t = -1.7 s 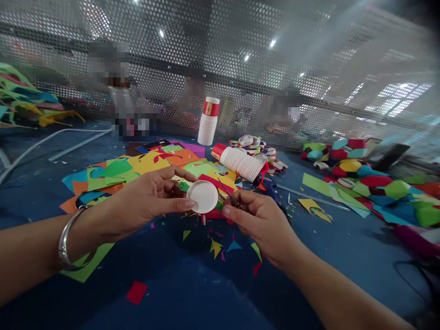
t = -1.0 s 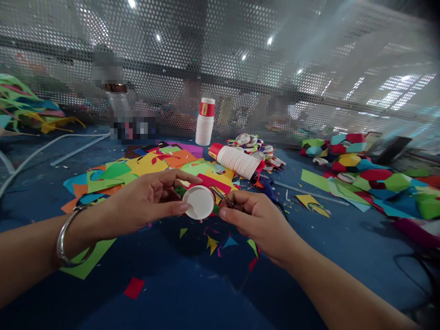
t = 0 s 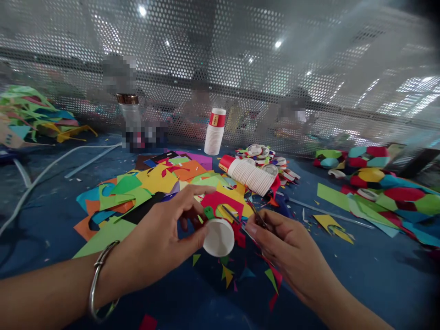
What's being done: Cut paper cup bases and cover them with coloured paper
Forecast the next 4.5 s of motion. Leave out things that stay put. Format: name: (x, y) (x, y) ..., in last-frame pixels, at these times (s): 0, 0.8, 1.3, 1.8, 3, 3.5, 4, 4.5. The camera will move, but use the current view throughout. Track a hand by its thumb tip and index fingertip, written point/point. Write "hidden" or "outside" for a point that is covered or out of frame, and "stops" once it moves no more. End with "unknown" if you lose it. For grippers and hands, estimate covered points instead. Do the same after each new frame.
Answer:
paper cup base with red cover and green tabs: (218, 237) (206, 236) (206, 219) (201, 257) (203, 243) (205, 241) stops
dark thread snips: (256, 220) (247, 222) (255, 235) (282, 244) (285, 234) (223, 229) (234, 230) (231, 226)
left hand: (212, 227)/(213, 192) (201, 231)/(200, 194) (196, 217)/(191, 189) (201, 243)/(203, 211) (195, 241)/(201, 218) (209, 235)/(203, 201) (211, 231)/(207, 208) (210, 243)/(204, 234)
right hand: (245, 223)/(252, 236) (238, 221)/(240, 224) (251, 243)/(254, 251) (276, 247)/(277, 251) (265, 234)/(268, 236) (209, 228)/(215, 240) (218, 231)/(230, 244) (215, 234)/(222, 239)

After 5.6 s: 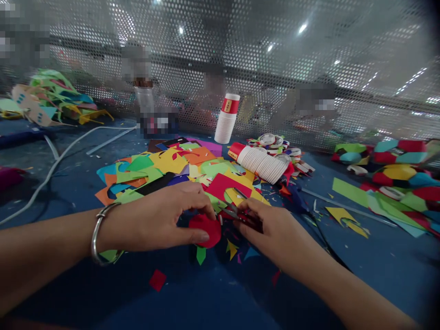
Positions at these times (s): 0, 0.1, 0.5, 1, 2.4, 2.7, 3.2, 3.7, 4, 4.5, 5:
dark thread snips: (243, 218) (243, 217) (240, 220) (241, 225) (243, 218) (241, 219) (242, 220) (259, 205) (265, 200) (262, 201) (257, 207)
orange paper sheet: (200, 156) (200, 156) (200, 156) (200, 156) (205, 149) (184, 147) (183, 149) (173, 159) (197, 150) hidden hidden
red paper sheet with round cutout: (227, 187) (227, 187) (227, 187) (227, 187) (227, 187) (227, 187) (227, 187) (227, 187) (227, 187) (225, 189) (233, 172)
left hand: (211, 240)/(211, 224) (211, 244)/(212, 226) (196, 181)/(196, 172) (173, 166)/(180, 160) (201, 142)/(208, 140) (177, 138)/(184, 135) (174, 142)/(174, 139) (173, 147)/(170, 138) (194, 139)/(192, 138) (220, 184)/(227, 170) (224, 166)/(222, 163)
right hand: (241, 223)/(240, 220) (240, 224)/(239, 220) (237, 227)/(240, 221) (237, 229)/(237, 217) (240, 222)/(241, 215) (239, 223)/(240, 214) (238, 223)/(243, 220) (249, 205)/(255, 200) (254, 200)/(260, 198) (252, 202)/(258, 199) (249, 210)/(256, 209)

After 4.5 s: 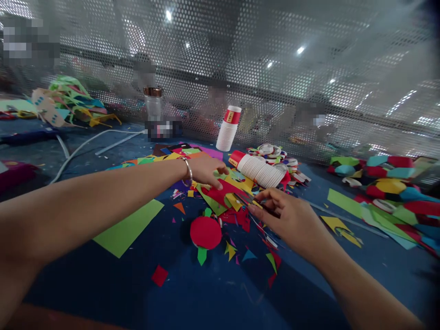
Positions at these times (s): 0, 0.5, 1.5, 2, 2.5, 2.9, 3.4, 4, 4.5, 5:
dark thread snips: (260, 206) (256, 212) (262, 209) (255, 213) (255, 212) (255, 215) (261, 226) hidden hidden hidden
red paper sheet with round cutout: (226, 192) (232, 177) (222, 164) (233, 177) (232, 179) (233, 186) (240, 198) (242, 202) (243, 205) (241, 206)
left hand: (221, 189)/(227, 176) (225, 172)/(223, 169) (211, 169)/(209, 168) (219, 178)/(214, 179) (221, 182)/(213, 181) (222, 187)/(217, 185) (229, 195)/(223, 194) (232, 199)/(225, 199) (233, 199)/(224, 203) (230, 199)/(223, 202)
right hand: (251, 206)/(257, 204) (248, 214)/(254, 214) (252, 194)/(252, 200) (249, 196)/(248, 204) (250, 197)/(251, 205) (248, 197)/(248, 205) (246, 199)/(246, 208) (245, 200)/(246, 210) (245, 201)/(243, 209) (241, 199)/(240, 209)

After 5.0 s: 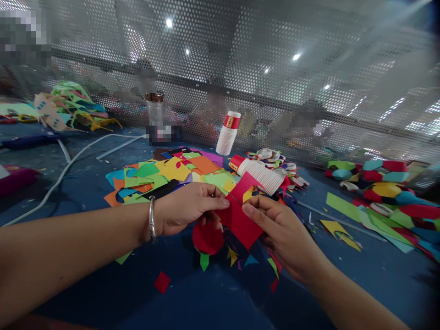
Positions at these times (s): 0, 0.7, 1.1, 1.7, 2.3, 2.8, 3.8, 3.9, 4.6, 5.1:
dark thread snips: hidden (247, 222) (244, 230) (245, 244) stops
red paper sheet with round cutout: (243, 210) (227, 202) stops
small red paper rectangle: hidden (201, 183) (202, 185) (222, 209) (233, 209) (232, 214) (233, 214) (233, 214) (232, 218) (232, 211)
left hand: (232, 203)/(225, 206) (208, 167)/(204, 168) (213, 171)/(210, 172) (233, 204)/(227, 193) (246, 220)/(241, 215) (240, 220)/(235, 217) (242, 226)/(230, 229) (239, 227)/(230, 230) (237, 233)/(228, 234) (243, 234)/(232, 230)
right hand: (243, 204)/(241, 213) (236, 215)/(241, 220) (236, 230)/(241, 227) (244, 227)/(236, 217) (241, 219)/(245, 230) (241, 214)/(244, 223) (241, 214)/(247, 227) (242, 214)/(248, 227) (240, 216)/(245, 230) (238, 217)/(248, 234)

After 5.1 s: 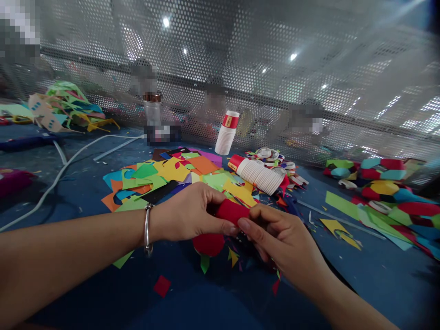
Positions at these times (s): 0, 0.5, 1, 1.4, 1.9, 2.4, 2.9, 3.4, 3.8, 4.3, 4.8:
dark thread snips: (245, 247) (245, 247) (245, 247) (245, 247) (245, 247) (245, 247) (245, 247) (243, 235) (252, 246) (261, 233) (265, 236)
small red paper rectangle: (232, 213) (234, 213) (226, 210) (226, 209) (231, 213) (232, 219) (233, 209) (220, 188) (216, 185) (219, 189) (222, 189)
left hand: (244, 236)/(232, 232) (231, 229)/(206, 220) (242, 212)/(232, 212) (243, 212)/(233, 209) (243, 221)/(244, 225) (234, 221)/(239, 225) (240, 217)/(233, 215) (227, 192)/(218, 189) (219, 187)/(219, 188) (220, 190)/(221, 191) (216, 191)/(218, 189)
right hand: (238, 218)/(248, 236) (239, 221)/(254, 240) (238, 218)/(243, 230) (239, 224)/(235, 221) (242, 219)/(243, 223) (242, 219)/(243, 219) (242, 216)/(244, 223) (242, 240)/(243, 241) (241, 227)/(247, 238) (257, 210)/(250, 213) (252, 211)/(251, 220)

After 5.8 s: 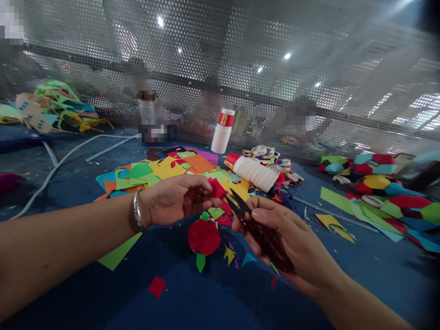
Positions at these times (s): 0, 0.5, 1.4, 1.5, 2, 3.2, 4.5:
dark thread snips: (261, 233) (260, 233) (260, 229) (259, 228) (255, 226) (252, 227) (248, 223)
small red paper rectangle: (217, 188) (217, 189) (224, 194) (224, 194) (228, 204) (228, 207) (227, 213)
left hand: (210, 190)/(211, 188) (209, 190)/(211, 187) (226, 195)/(222, 196) (227, 195)/(223, 195) (230, 208)/(227, 209) (232, 212)/(221, 211) (231, 219)/(224, 218)
right hand: (247, 209)/(249, 217) (246, 210)/(250, 219) (247, 204)/(248, 212) (248, 202)/(249, 217) (245, 204)/(245, 231) (239, 204)/(237, 230) (238, 205)/(237, 231)

